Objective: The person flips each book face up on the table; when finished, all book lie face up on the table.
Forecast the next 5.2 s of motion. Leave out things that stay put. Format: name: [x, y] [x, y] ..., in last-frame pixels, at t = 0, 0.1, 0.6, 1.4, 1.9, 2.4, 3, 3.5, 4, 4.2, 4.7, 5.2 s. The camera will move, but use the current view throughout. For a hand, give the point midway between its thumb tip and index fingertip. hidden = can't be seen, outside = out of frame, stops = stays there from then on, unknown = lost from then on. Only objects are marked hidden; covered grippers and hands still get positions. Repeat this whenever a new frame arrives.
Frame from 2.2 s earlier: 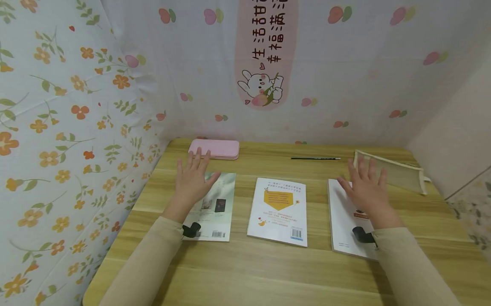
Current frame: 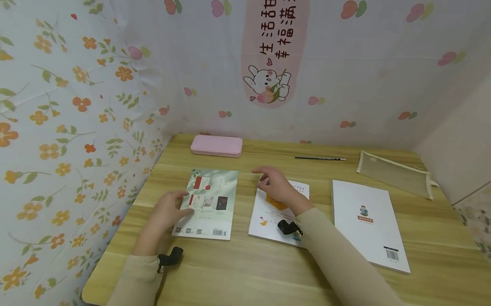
white and pale green magazine with dark cover picture: [209, 202] [209, 202] [209, 202] [208, 201] [210, 202] [210, 201] [204, 190] [206, 184] [201, 175] [201, 174] [197, 170] [199, 174]
left hand: [192, 202] [191, 205] [190, 215] [191, 221] [190, 222] [190, 222] [174, 217] [166, 200] [158, 189] [155, 188] [150, 185] [151, 185]
right hand: [257, 178] [254, 178] [242, 178] [238, 181] [236, 182] [238, 182] [240, 178] [246, 175] [247, 169] [246, 167] [245, 164] [244, 169]

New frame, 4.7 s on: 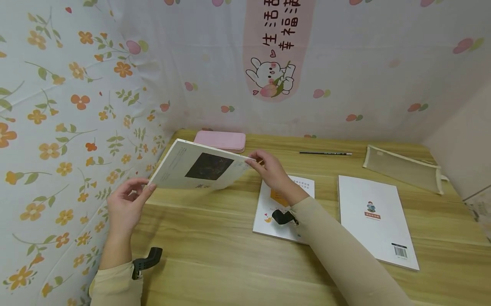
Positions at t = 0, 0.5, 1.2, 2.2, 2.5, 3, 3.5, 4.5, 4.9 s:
white and pale green magazine with dark cover picture: [199, 167] [201, 172] [207, 192] [210, 204] stops
left hand: [152, 184] [153, 183] [166, 198] [173, 208] [179, 187] [185, 185] [185, 187] [173, 201] [174, 205]
right hand: [249, 161] [248, 166] [244, 181] [246, 193] [245, 206] [244, 222] [244, 220] [248, 202] [250, 193]

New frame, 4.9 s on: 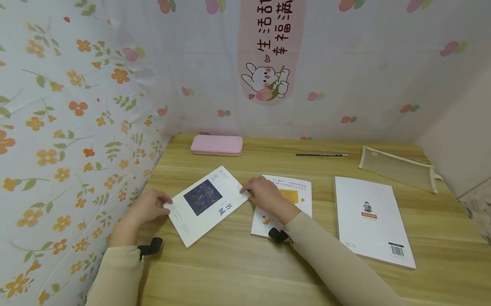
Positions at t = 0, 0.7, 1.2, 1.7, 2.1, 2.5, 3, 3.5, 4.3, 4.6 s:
left hand: [172, 209] [174, 215] [176, 221] [179, 225] [184, 216] [199, 203] [225, 204] [246, 213] [260, 225] [260, 225]
right hand: [247, 196] [246, 185] [243, 181] [240, 176] [247, 176] [262, 182] [285, 186] [310, 192] [314, 195] [314, 194]

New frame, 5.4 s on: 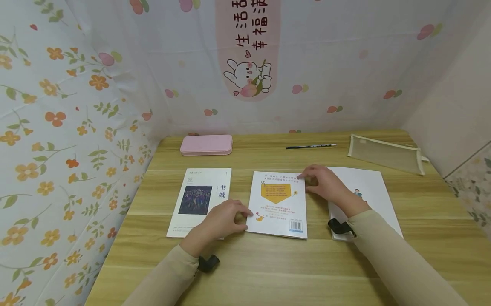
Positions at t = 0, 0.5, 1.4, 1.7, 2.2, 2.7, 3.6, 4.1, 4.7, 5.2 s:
picture book with orange bear cover: [278, 203] [277, 200] [275, 187] [277, 181] [275, 178] [274, 177] [276, 197] [275, 204] stops
left hand: [252, 223] [251, 227] [246, 215] [243, 207] [239, 201] [239, 201] [244, 212] [246, 223] [247, 224] [245, 201]
right hand: [305, 184] [306, 183] [308, 168] [312, 163] [315, 158] [313, 159] [305, 175] [298, 183] [298, 189] [304, 202]

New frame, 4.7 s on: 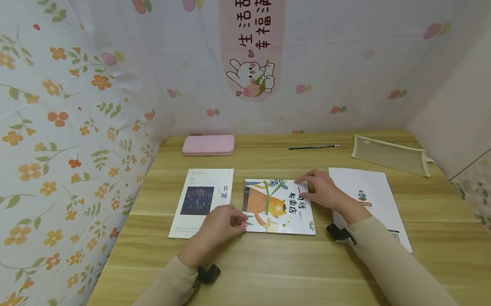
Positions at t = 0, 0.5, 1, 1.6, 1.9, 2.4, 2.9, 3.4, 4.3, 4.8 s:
left hand: [249, 225] [248, 202] [248, 190] [249, 191] [248, 193] [245, 199] [243, 205] [244, 212] [251, 225] [254, 226]
right hand: [301, 190] [307, 203] [307, 216] [307, 220] [308, 218] [311, 216] [315, 207] [314, 197] [304, 183] [301, 178]

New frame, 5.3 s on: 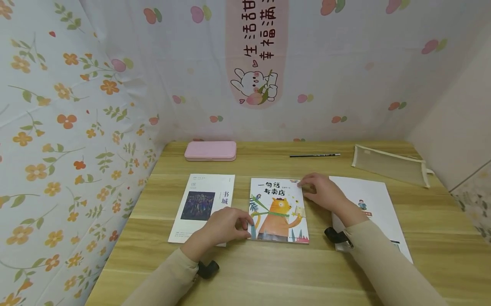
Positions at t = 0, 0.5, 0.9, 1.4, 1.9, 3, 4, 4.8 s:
large white book with small cartoon figure: [367, 218] [367, 218] [367, 218] [367, 218] [367, 218] [367, 218] [367, 216] [366, 207]
left hand: [254, 232] [258, 230] [271, 226] [283, 234] [308, 239] [338, 245] [342, 246] [337, 235]
right hand: [304, 190] [318, 193] [338, 194] [371, 200] [386, 199] [388, 194] [389, 189] [393, 186]

